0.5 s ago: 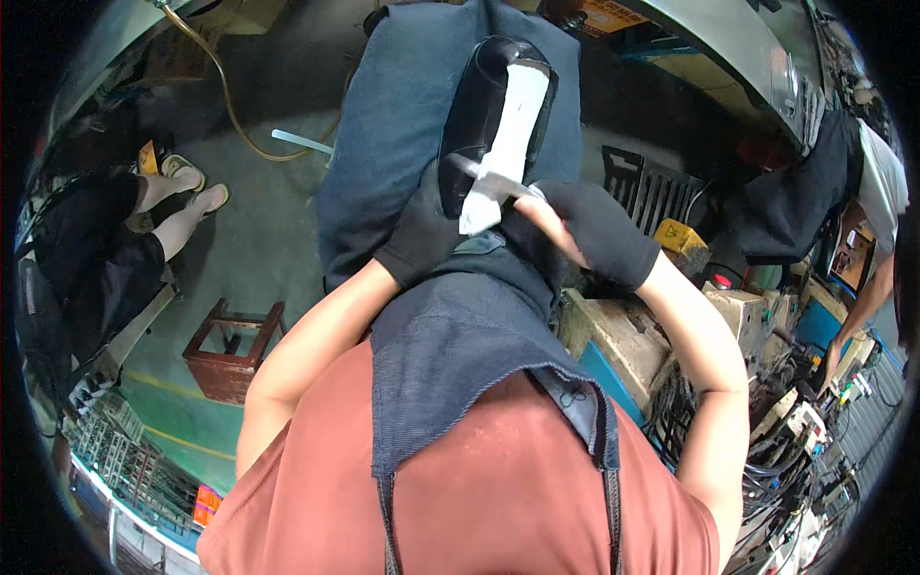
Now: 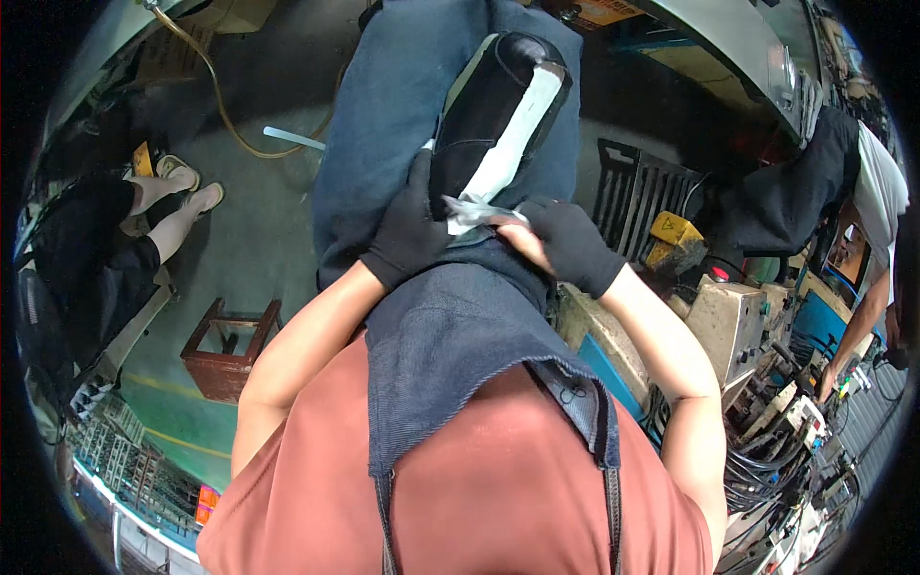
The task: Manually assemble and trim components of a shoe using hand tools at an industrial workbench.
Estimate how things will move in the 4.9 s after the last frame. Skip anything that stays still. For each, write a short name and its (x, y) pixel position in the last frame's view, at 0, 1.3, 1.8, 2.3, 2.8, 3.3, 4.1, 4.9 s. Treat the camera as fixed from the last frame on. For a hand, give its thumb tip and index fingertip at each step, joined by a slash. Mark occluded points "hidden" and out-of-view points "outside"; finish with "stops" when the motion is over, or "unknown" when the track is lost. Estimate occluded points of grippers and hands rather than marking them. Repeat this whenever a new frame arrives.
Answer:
black shoe with white insole: (497, 132) (454, 82) (483, 109) (488, 102) (466, 122) outside hidden hidden
metal lasting pliers: (496, 217) (476, 173) (505, 144) (491, 224) (555, 192) (534, 136) (541, 107) (586, 157)
left hand: (475, 222)/(429, 145) (455, 138)/(416, 99) (431, 92)/(472, 105) (490, 148)/(458, 92) (478, 182)/(459, 102) unknown
right hand: (510, 250)/(524, 237) (493, 209)/(526, 189) (529, 156)/(519, 191) (511, 237)/(531, 204) (566, 203)/(540, 237) (540, 127)/(514, 158) (549, 108)/(525, 135) (596, 171)/(551, 204)

